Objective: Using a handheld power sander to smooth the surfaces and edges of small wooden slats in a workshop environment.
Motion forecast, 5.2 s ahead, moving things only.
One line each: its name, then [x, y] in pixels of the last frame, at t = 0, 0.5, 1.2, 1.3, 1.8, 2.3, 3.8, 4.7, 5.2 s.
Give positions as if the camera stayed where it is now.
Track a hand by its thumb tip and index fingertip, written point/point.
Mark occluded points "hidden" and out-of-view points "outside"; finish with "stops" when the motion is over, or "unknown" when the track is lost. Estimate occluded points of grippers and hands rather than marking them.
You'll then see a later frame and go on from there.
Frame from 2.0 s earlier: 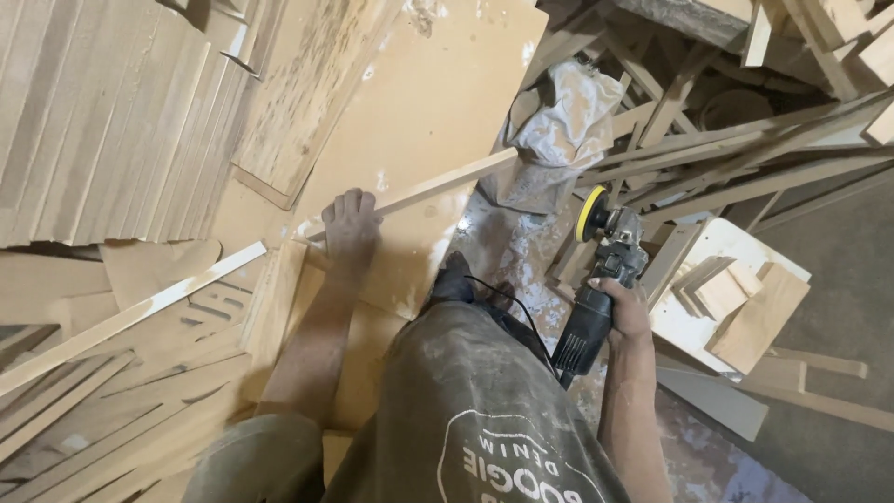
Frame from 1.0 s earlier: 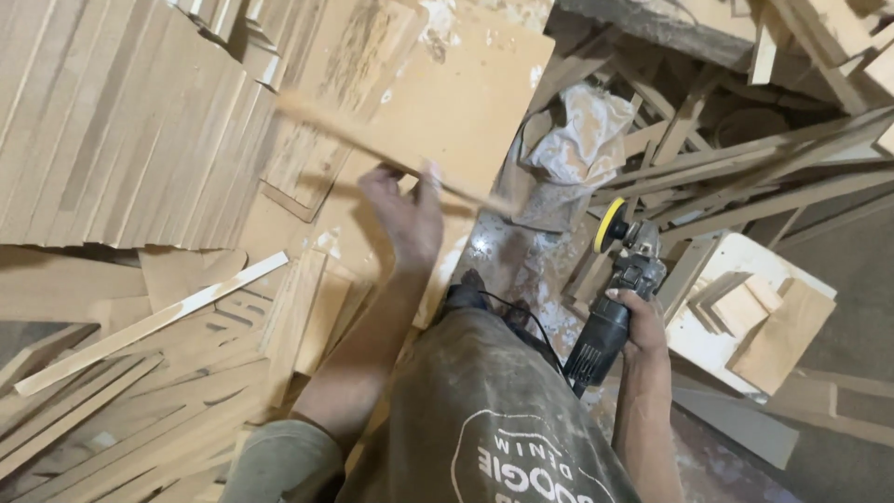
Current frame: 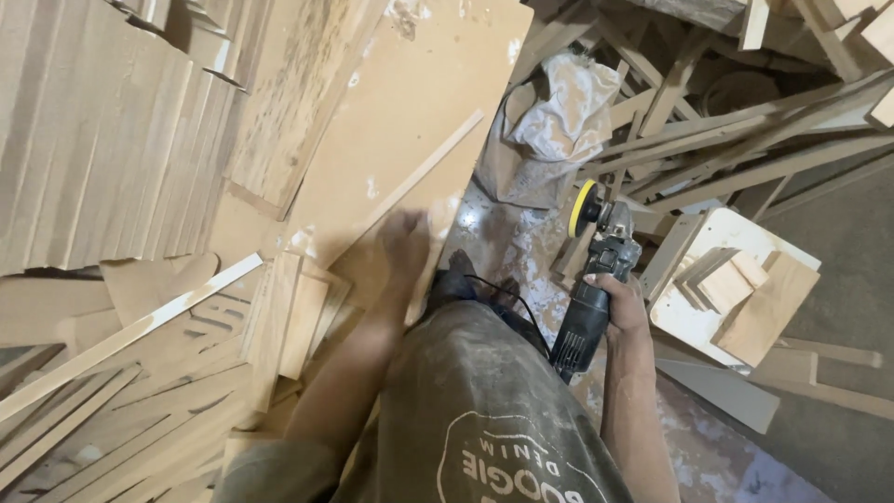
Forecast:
handheld power sander with yellow disc: [602, 271] [596, 264] [542, 222] [542, 218] [542, 223] [560, 234] [516, 234] [527, 239] [557, 257]
narrow wooden slat: [405, 191] [422, 214] [416, 210] [416, 209] [416, 211] [416, 209] [365, 223] [369, 220] [379, 221]
left hand: [426, 211]/[425, 215] [458, 210]/[455, 187] [441, 156]/[421, 131] [442, 155]/[421, 130] [442, 154]/[422, 130] [477, 191]/[451, 161] [435, 208]/[423, 204] [436, 210]/[424, 205] [433, 216]/[429, 202]
right hand: [587, 278]/[593, 269] [583, 270]/[586, 256] [534, 230]/[534, 216] [530, 228]/[531, 213] [532, 230]/[528, 215] [559, 236]/[549, 240] [502, 265]/[532, 241] [502, 267]/[527, 252] [553, 261]/[544, 255]

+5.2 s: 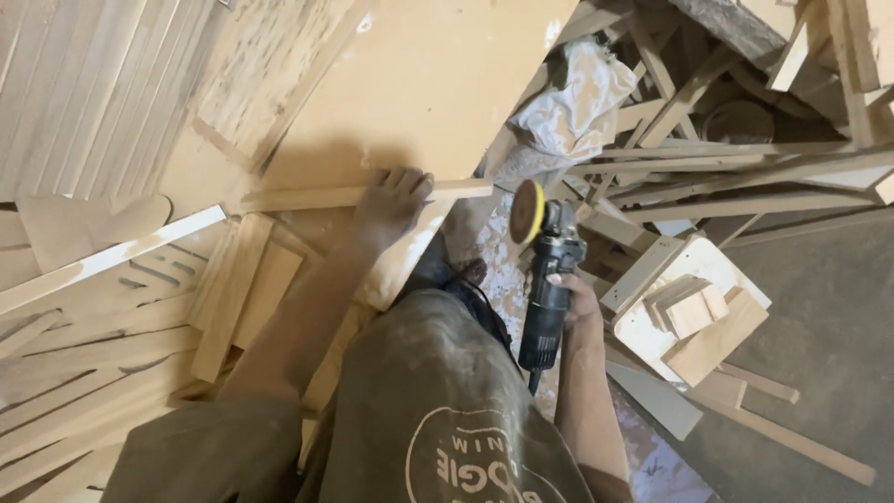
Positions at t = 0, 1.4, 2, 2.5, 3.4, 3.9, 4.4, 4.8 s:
handheld power sander with yellow disc: [553, 271] [583, 300] [551, 285] [527, 264] [532, 280] [597, 310] [604, 335] [586, 312]
narrow wooden slat: [369, 196] [482, 166] [392, 160] [399, 161] [394, 164] [440, 171] [438, 187] [405, 199]
left hand: [429, 201]/[428, 185] [489, 195]/[461, 147] [444, 188]/[446, 157] [460, 131]/[451, 94] [455, 148]/[442, 106] [450, 205]/[439, 148] [459, 209]/[429, 166] [447, 205]/[420, 166]
right hand: [549, 275]/[540, 266] [579, 307]/[574, 283] [548, 290]/[548, 260] [516, 263]/[510, 252] [527, 281]/[519, 267] [594, 318]/[599, 282] [593, 342]/[602, 318] [564, 318]/[579, 298]

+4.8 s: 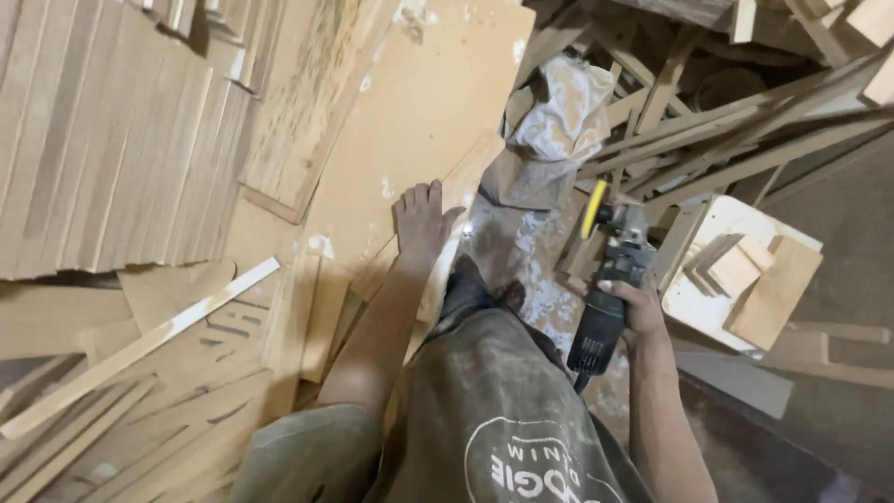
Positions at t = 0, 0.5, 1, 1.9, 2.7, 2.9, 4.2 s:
handheld power sander with yellow disc: [616, 277] [545, 214] [462, 220] [551, 147] [616, 164] [614, 240] [489, 219]
narrow wooden slat: [427, 217] [444, 186] [437, 186] [450, 179] [442, 182] [444, 179] [433, 195]
left hand: [465, 214]/[434, 186] [428, 220]/[414, 194] [374, 193]/[355, 169] [377, 196]/[361, 169] [376, 195]/[360, 172] [438, 179]/[413, 155] [382, 189]/[360, 176]
right hand: [597, 286]/[607, 267] [535, 245]/[555, 222] [469, 247]/[481, 210] [536, 190]/[556, 158] [598, 179]/[614, 167] [596, 237]/[602, 234] [491, 251]/[510, 214]

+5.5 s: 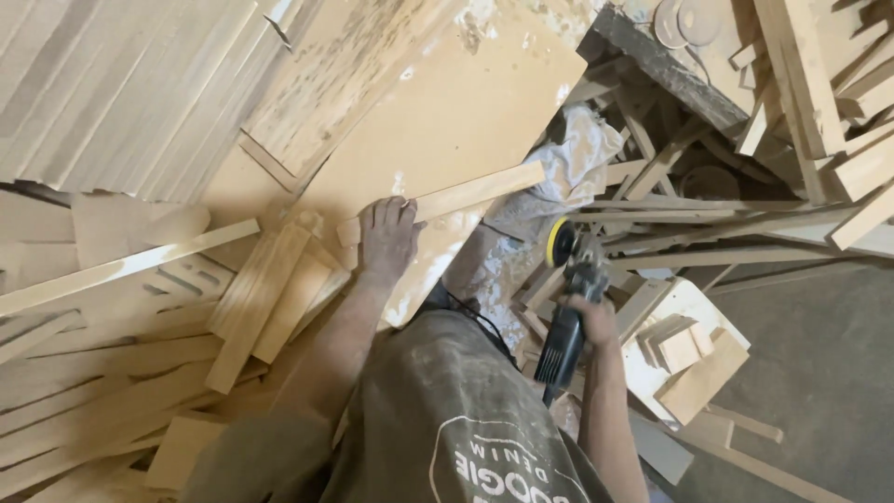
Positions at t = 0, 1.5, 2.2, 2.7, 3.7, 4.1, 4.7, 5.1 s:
handheld power sander with yellow disc: [578, 293] [550, 225] [517, 239] [567, 229] [587, 313] [601, 325] [570, 286] [496, 233]
narrow wooden slat: [441, 203] [447, 213] [451, 212] [448, 212] [448, 206] [459, 163] [438, 207] [438, 209]
left hand: [424, 223]/[413, 203] [390, 200]/[389, 172] [388, 195]/[386, 168] [390, 194]/[390, 168] [476, 209]/[460, 179] [484, 165]/[455, 148] [406, 211]/[406, 230] [389, 193]/[373, 167]
right hand: [558, 297]/[569, 292] [540, 259]/[556, 240] [509, 272]/[528, 250] [550, 258]/[570, 237] [566, 309]/[571, 311] [587, 317]/[591, 320] [549, 294]/[565, 286] [496, 268]/[514, 239]

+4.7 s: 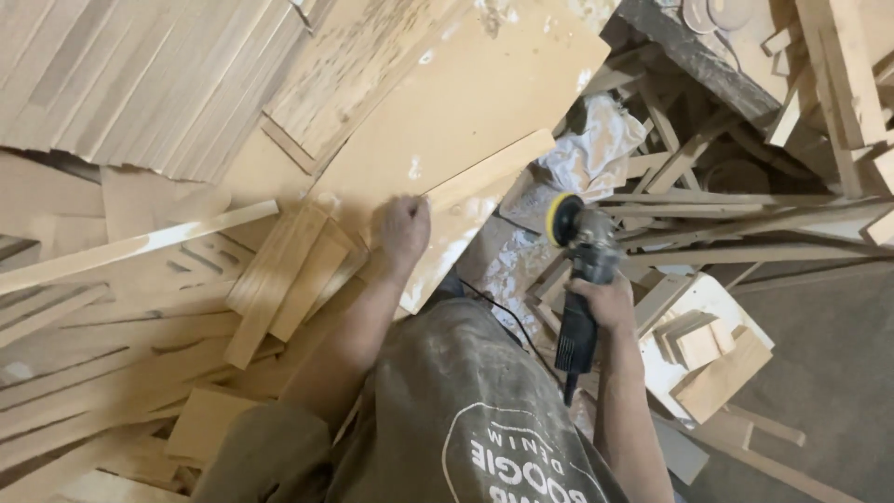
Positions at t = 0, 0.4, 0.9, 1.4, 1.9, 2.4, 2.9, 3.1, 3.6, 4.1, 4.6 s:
handheld power sander with yellow disc: [588, 274] [514, 217] [505, 203] [505, 219] [538, 210] [636, 196] [609, 302] [613, 301] [590, 278] [604, 290] [612, 308]
narrow wooden slat: [455, 191] [455, 192] [451, 191] [455, 191] [457, 191] [457, 187] [469, 190] [454, 194] [277, 284] [278, 292] [278, 292]
wide wooden board with dark speckles: [360, 67] [360, 67] [360, 67] [360, 67] [360, 67] [360, 67] [360, 67] [360, 67] [360, 67] [360, 67] [366, 28]
left hand: [424, 194]/[424, 213] [407, 176]/[392, 150] [407, 179]/[397, 151] [406, 179]/[396, 150] [407, 177]/[398, 149] [409, 177]/[398, 150] [480, 208]/[462, 179] [458, 222]/[435, 192] [286, 301]/[252, 278] [342, 145]/[296, 114] [358, 135]/[305, 96]
right hand: [566, 281]/[583, 274] [513, 252]/[532, 224] [511, 234]/[532, 209] [515, 246]/[528, 221] [531, 239]/[551, 219] [609, 205]/[632, 194] [593, 293]/[592, 294] [607, 289]/[606, 289] [582, 273]/[579, 275] [595, 289]/[597, 286] [603, 308]/[601, 306]

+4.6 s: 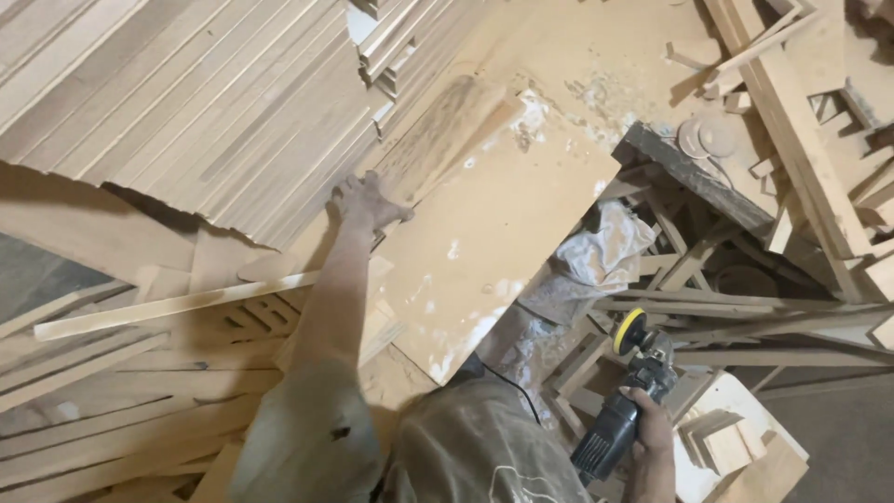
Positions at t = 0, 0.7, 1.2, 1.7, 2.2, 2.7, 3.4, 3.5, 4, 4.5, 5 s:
handheld power sander with yellow disc: [633, 390] [644, 347] [646, 297] [547, 280] [588, 239] [673, 167] [613, 215] [648, 185] [713, 220] [695, 287] [648, 247]
wide wooden board with dark speckles: [436, 140] [534, 220] [536, 235] [536, 230] [535, 233] [536, 233] [535, 235] [535, 232] [541, 232] [545, 224] [555, 233]
left hand: [412, 217]/[372, 184] [482, 290]/[468, 274] [472, 307]/[456, 291] [464, 295]/[462, 296] [466, 299]/[461, 294] [472, 304]/[452, 291] [471, 301]/[454, 290] [471, 301]/[453, 290] [443, 303]/[446, 303] [485, 284]/[470, 289] [477, 284]/[463, 274]
right hand: [625, 389]/[623, 388] [628, 347]/[636, 346] [622, 318]/[637, 303] [560, 321]/[568, 287] [602, 273]/[609, 245] [666, 205]/[677, 185] [625, 256]/[633, 227] [652, 231]/[663, 203] [685, 235]/[693, 215] [672, 294]/[679, 289] [643, 276]/[658, 252]

